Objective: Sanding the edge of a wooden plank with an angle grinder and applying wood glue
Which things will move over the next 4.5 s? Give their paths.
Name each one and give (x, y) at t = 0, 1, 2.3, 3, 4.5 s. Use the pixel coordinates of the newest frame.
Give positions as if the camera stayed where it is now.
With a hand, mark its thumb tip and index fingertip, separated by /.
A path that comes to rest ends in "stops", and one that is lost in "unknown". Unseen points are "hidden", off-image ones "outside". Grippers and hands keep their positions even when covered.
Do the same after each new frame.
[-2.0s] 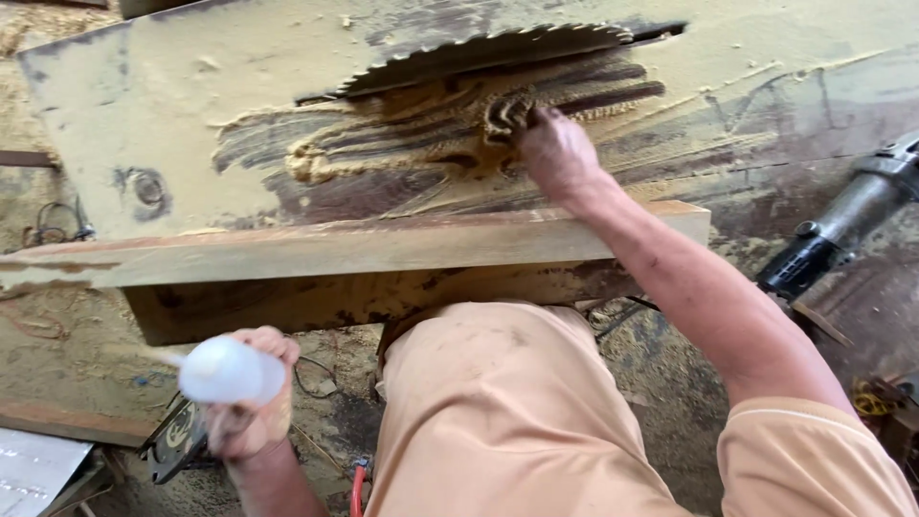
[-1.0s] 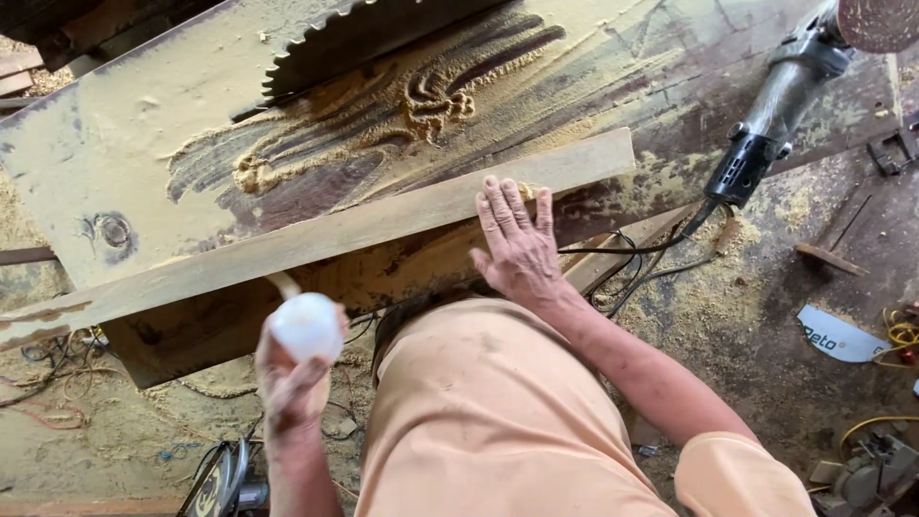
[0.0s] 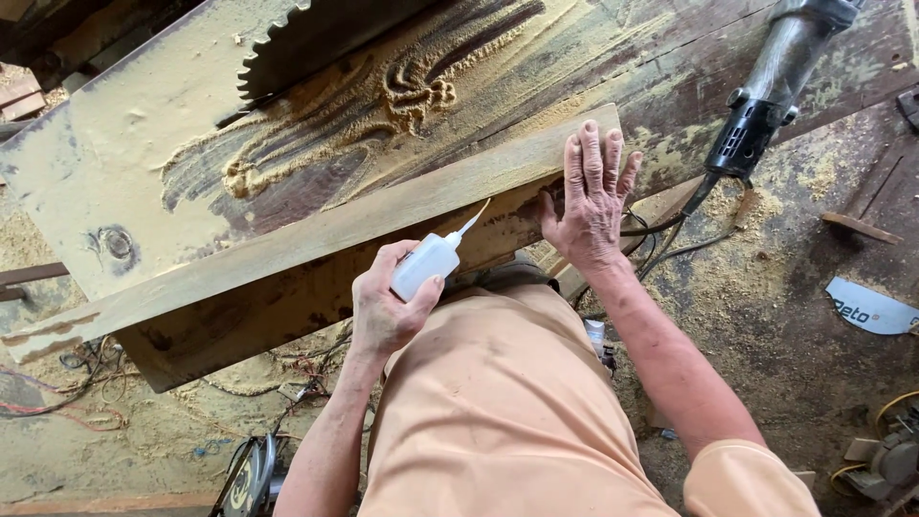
white plastic glue bottle: (425, 266) (434, 254) (389, 264) (374, 208) (365, 137)
long pale wooden plank: (330, 230) (330, 230) (330, 230) (330, 230) (392, 230)
left hand: (439, 279)/(416, 245) (444, 268)/(423, 237) (401, 288)/(386, 245) (400, 220)/(363, 174) (309, 286)/(268, 250)
right hand: (548, 196)/(572, 139) (548, 193)/(571, 137) (560, 196)/(565, 133) (524, 214)/(504, 162) (644, 63)/(644, 68)

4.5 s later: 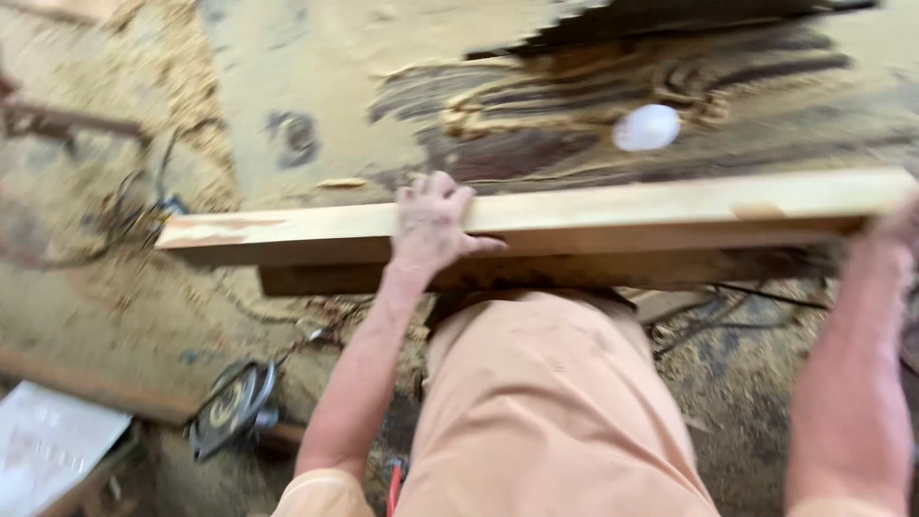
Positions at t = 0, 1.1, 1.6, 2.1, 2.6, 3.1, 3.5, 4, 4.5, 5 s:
white plastic glue bottle: (646, 128) (646, 128) (646, 128) (617, 122) (320, 357) (329, 345) (357, 276) stops
long pale wooden plank: (531, 220) (529, 209) (488, 213) stops
left hand: (501, 254)/(465, 204) (507, 298)/(493, 258) (581, 185)/(584, 132) (627, 153)/(617, 101) (347, 343)/(304, 346) (354, 343)/(320, 337) (385, 275)/(345, 265) (380, 270)/(342, 272) (391, 272)/(354, 267) (391, 269)/(354, 263)
right hand: (918, 158)/(898, 161) (658, 230)/(744, 190) (519, 282)/(553, 216) (640, 217)/(672, 169) (624, 155)/(610, 83) (430, 171)/(402, 119) (469, 139)/(437, 134) (505, 116)/(509, 121) (470, 269)/(478, 206) (524, 260)/(539, 194)

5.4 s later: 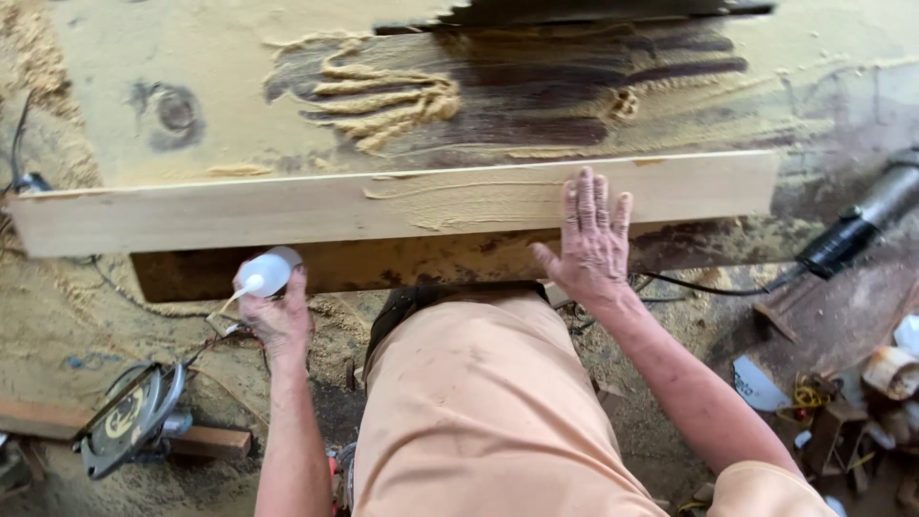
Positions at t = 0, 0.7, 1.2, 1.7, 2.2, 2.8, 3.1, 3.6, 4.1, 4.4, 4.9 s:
white plastic glue bottle: (267, 273) (268, 270) (269, 269) (485, 278) (702, 264) (716, 245) (717, 245) (718, 244) (725, 241) (719, 240) (604, 275)
left hand: (299, 270)/(259, 265) (296, 266)/(244, 269) (298, 262)/(263, 265) (488, 286)/(478, 254) (676, 290)/(685, 236) (699, 264)/(692, 221) (702, 264)/(694, 221) (700, 260)/(694, 221) (706, 258)/(700, 221) (702, 257)/(699, 219) (592, 302)/(603, 246)
right hand: (535, 245)/(569, 180) (693, 233)/(779, 185) (664, 244)/(722, 195) (649, 238)/(692, 198) (630, 242)/(663, 211) (663, 235)/(670, 214) (664, 233)/(671, 212) (670, 235)/(675, 216) (675, 231)/(679, 213) (664, 234)/(674, 218) (612, 254)/(667, 208)

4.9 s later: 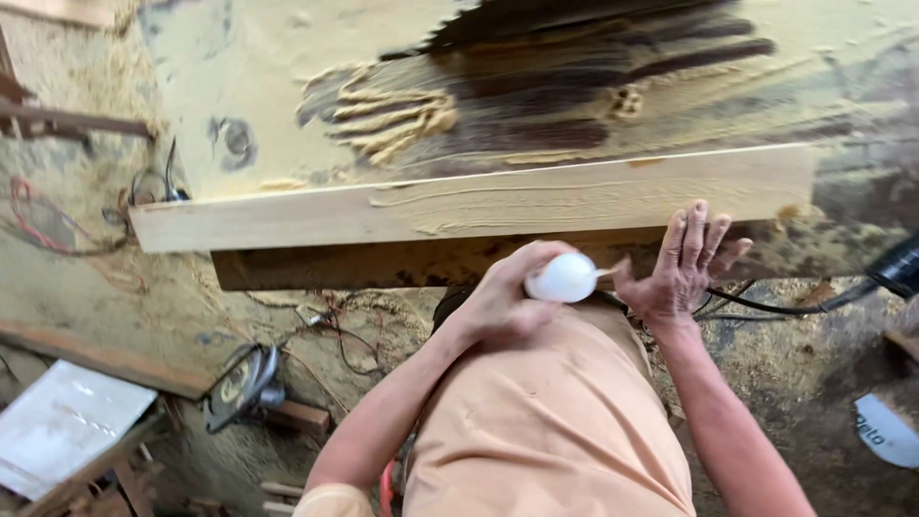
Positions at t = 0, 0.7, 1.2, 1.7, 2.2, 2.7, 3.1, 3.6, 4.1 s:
white plastic glue bottle: (563, 279) (326, 320) (330, 303) (346, 302) (337, 298) (390, 289) (427, 269) (423, 272) (414, 279)
left hand: (562, 307)/(570, 249) (353, 334)/(319, 293) (353, 320)/(327, 278) (368, 317)/(342, 276) (360, 317)/(332, 272) (395, 306)/(382, 267) (430, 283)/(422, 253) (427, 284)/(419, 256) (419, 292)/(410, 262)
right hand: (622, 260)/(673, 211) (343, 302)/(339, 226) (469, 255)/(472, 181) (393, 276)/(390, 207) (373, 290)/(366, 219) (530, 244)/(587, 171) (553, 251)/(595, 174) stops

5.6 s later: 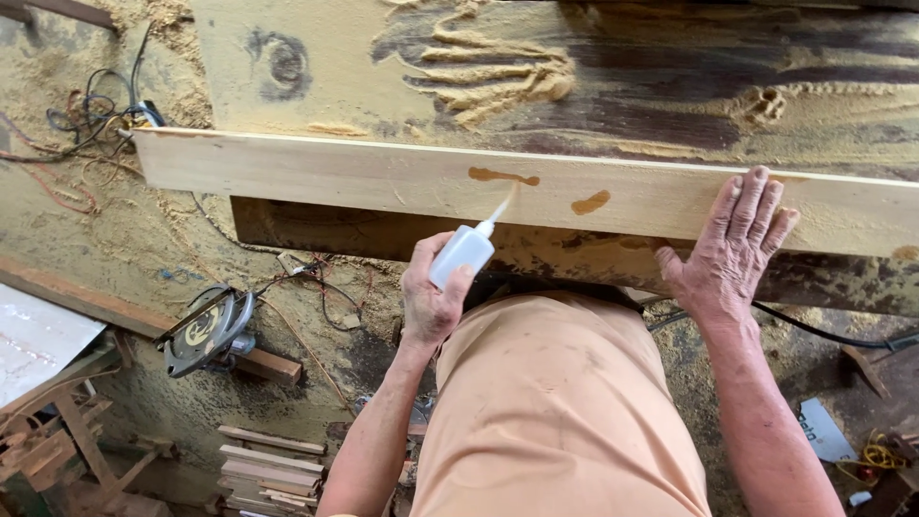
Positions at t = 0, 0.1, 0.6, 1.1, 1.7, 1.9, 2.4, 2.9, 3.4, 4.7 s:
white plastic glue bottle: (461, 256) (471, 259) (397, 267) (361, 267) (356, 286) (302, 274) (195, 256) (219, 248) (288, 254) (309, 254)
left hand: (466, 269)/(458, 236) (475, 271)/(465, 238) (399, 285)/(387, 251) (369, 285)/(351, 246) (370, 305)/(347, 268) (318, 295)/(290, 257) (216, 277)/(173, 236) (231, 274)/(205, 226) (294, 279)/(281, 225) (307, 271)/(312, 230)
right hand: (659, 254)/(735, 178) (660, 254)/(736, 177) (664, 256)/(737, 179) (665, 260)/(736, 178) (657, 253)/(749, 181) (603, 255)/(676, 191) (322, 270)/(316, 195) (373, 245)/(380, 191) (468, 230)/(515, 194) (426, 234)/(438, 198)

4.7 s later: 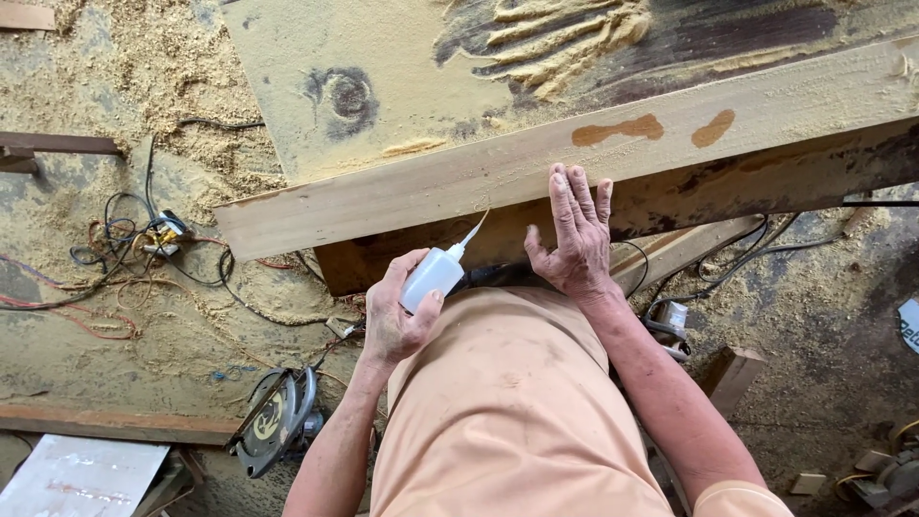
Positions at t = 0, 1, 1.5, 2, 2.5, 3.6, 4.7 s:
white plastic glue bottle: (431, 279) (438, 273) (402, 286) (369, 299) (356, 301) (310, 318) (291, 337)
left hand: (436, 295)/(426, 254) (445, 290)/(434, 248) (407, 309)/(395, 258) (376, 326)/(354, 277) (369, 330)/(342, 280) (338, 332)/(282, 304) (316, 351)/(270, 322)
right hand: (534, 226)/(553, 177) (536, 224)/(553, 178) (511, 233)/(520, 182) (628, 49)/(624, 16) (508, 190)/(504, 201) (469, 246)/(463, 166) (471, 53)/(503, 43)

